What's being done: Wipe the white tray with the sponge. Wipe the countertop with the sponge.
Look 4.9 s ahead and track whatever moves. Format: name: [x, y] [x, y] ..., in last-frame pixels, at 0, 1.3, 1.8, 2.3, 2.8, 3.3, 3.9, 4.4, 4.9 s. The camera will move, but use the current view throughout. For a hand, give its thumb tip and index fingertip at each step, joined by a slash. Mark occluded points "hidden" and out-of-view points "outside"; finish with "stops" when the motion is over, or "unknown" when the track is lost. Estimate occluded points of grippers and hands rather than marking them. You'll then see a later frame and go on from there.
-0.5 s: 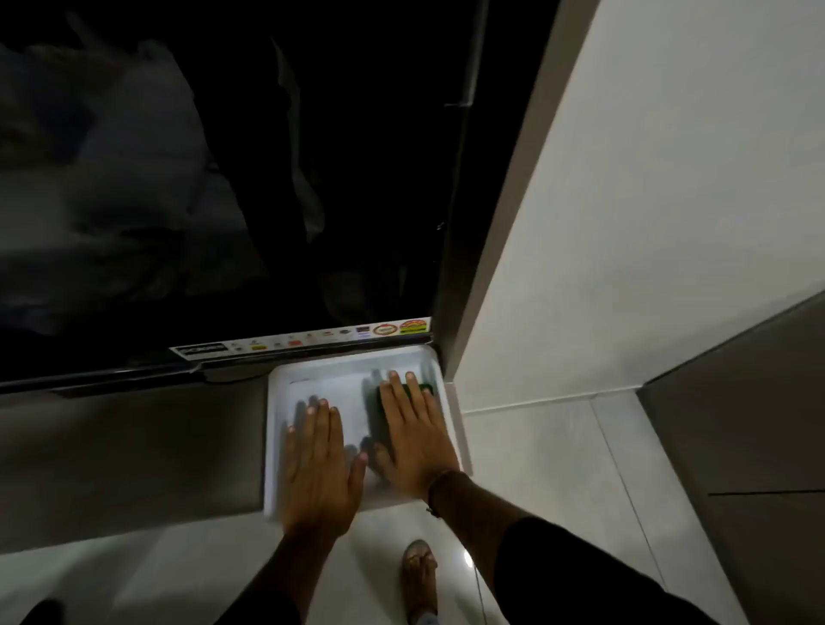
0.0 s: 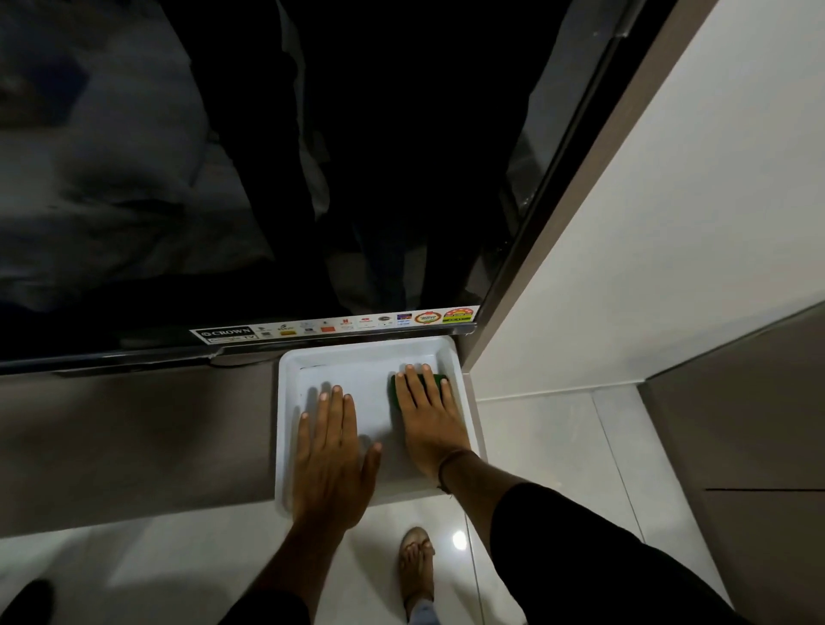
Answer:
green sponge: [416, 392] outside outside outside outside outside outside outside outside
left hand: [379, 439]/[347, 399] outside outside outside outside outside outside outside outside
right hand: [404, 416]/[403, 369] outside outside outside outside outside outside outside outside

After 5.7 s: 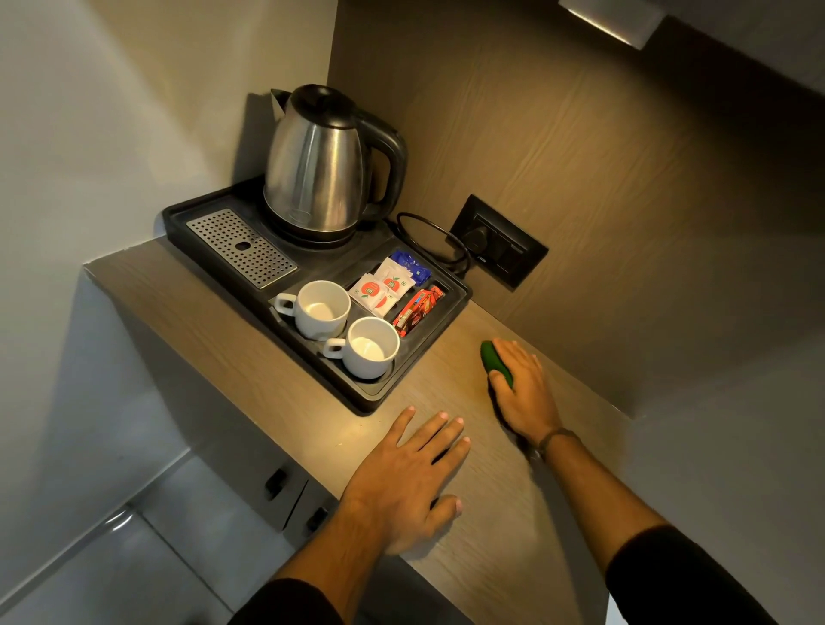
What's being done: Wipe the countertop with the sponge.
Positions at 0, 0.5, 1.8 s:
green sponge: [498, 363] [520, 368] [532, 548]
right hand: [494, 371]/[497, 340] [509, 378]/[511, 347] [508, 559]/[540, 503]

